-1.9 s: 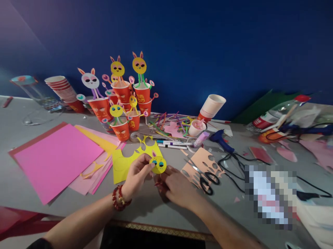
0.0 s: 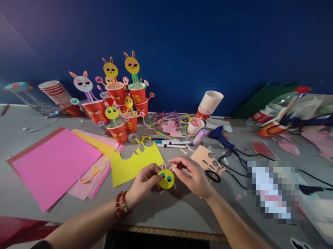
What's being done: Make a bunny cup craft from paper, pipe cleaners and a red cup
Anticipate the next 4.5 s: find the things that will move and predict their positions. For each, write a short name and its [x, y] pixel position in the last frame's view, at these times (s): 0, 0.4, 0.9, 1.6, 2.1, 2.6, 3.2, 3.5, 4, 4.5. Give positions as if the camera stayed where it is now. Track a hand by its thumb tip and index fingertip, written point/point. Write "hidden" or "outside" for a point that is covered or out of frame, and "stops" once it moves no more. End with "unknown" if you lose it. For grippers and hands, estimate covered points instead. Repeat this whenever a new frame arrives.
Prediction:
yellow paper bunny face: [166, 179] [166, 179] [166, 179] [166, 179] [166, 179] [167, 180] [165, 177] [163, 173] [162, 173] [163, 183]
small pink paper bunny ear: [172, 168] [172, 168] [172, 168] [172, 168] [172, 168] [173, 169] [171, 167] [168, 162] [167, 160] [169, 167]
left hand: [165, 174]/[159, 176] [164, 174]/[159, 176] [165, 174]/[159, 176] [164, 174]/[159, 176] [165, 174]/[159, 175] [166, 175]/[160, 177] [165, 173]/[158, 175] [161, 169]/[156, 172] [159, 170]/[156, 170] [162, 182]/[166, 181]
right hand: [174, 167]/[169, 163] [174, 168]/[169, 163] [174, 168]/[168, 163] [174, 168]/[169, 162] [173, 168]/[168, 161] [172, 172]/[167, 161] [171, 174]/[167, 158] [168, 173]/[168, 169] [170, 171]/[173, 178] [171, 182]/[167, 172]

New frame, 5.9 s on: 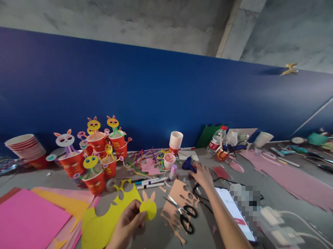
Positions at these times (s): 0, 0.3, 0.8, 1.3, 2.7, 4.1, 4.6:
yellow paper bunny face: [148, 210] [148, 209] [144, 205] [142, 206] stops
small pink paper bunny ear: [153, 196] [152, 196] [148, 192] stops
blue hot glue gun: [189, 165] [189, 164] [205, 172] [171, 214] [168, 213] stops
left hand: [145, 209]/[141, 212] [143, 208]/[140, 212] [141, 205]/[137, 208] [139, 207]/[135, 212] stops
right hand: [192, 169]/[193, 164] [191, 169]/[191, 163] [197, 176]/[195, 177] [164, 216]/[167, 219] [162, 215]/[165, 221] stops

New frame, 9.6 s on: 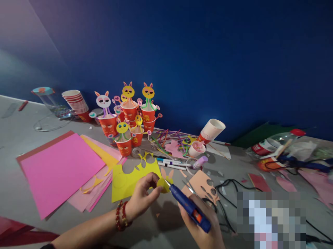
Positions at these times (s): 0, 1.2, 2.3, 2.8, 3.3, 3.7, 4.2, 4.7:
yellow paper bunny face: [164, 185] [165, 184] hidden [167, 188] [169, 192] [170, 193] [171, 200] [162, 226]
small pink paper bunny ear: [171, 175] [170, 173] hidden [173, 177] [176, 182] [177, 184] [180, 191] [176, 222]
blue hot glue gun: [189, 206] [239, 182] [219, 153] [218, 159] stops
right hand: [183, 205]/[184, 210] [232, 183]/[226, 186] [219, 156]/[222, 153] [218, 169]/[217, 166] [176, 191]/[175, 194] [175, 192]/[176, 196] [182, 194]/[177, 196] [169, 221]/[169, 218]

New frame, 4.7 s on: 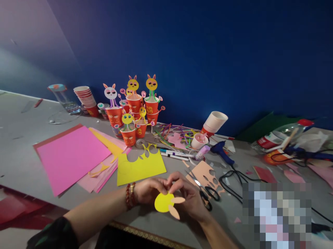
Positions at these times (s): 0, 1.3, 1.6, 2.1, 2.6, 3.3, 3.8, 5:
yellow paper bunny face: [164, 203] [170, 182] [169, 183] [169, 185] stops
left hand: [167, 196]/[173, 195] [162, 190]/[168, 189] stops
right hand: [171, 198]/[171, 196] [178, 186]/[175, 187] [178, 188]/[174, 187] [176, 192]/[175, 190] [176, 194]/[172, 193] stops

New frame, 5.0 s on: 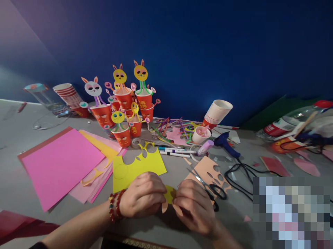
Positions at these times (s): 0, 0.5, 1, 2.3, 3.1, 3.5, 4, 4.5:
yellow paper bunny face: [170, 194] [169, 195] [171, 187] [169, 179] [167, 187] [160, 201] [161, 203] [162, 203]
small pink paper bunny ear: [177, 209] [177, 209] [184, 183] [174, 166] [171, 172] [161, 182] [161, 186] [160, 185]
left hand: [162, 201]/[167, 201] [162, 201]/[167, 202] [161, 185]/[162, 187] [163, 177]/[159, 179] [162, 179]/[162, 176] [163, 188]/[162, 185] [164, 194]/[161, 191] [165, 190]/[159, 190]
right hand: [177, 202]/[173, 204] [176, 202]/[173, 204] [178, 183]/[182, 186] [176, 180]/[179, 187] [175, 186]/[180, 192] [170, 198]/[174, 200] [171, 201]/[174, 204] [212, 194]/[212, 190]

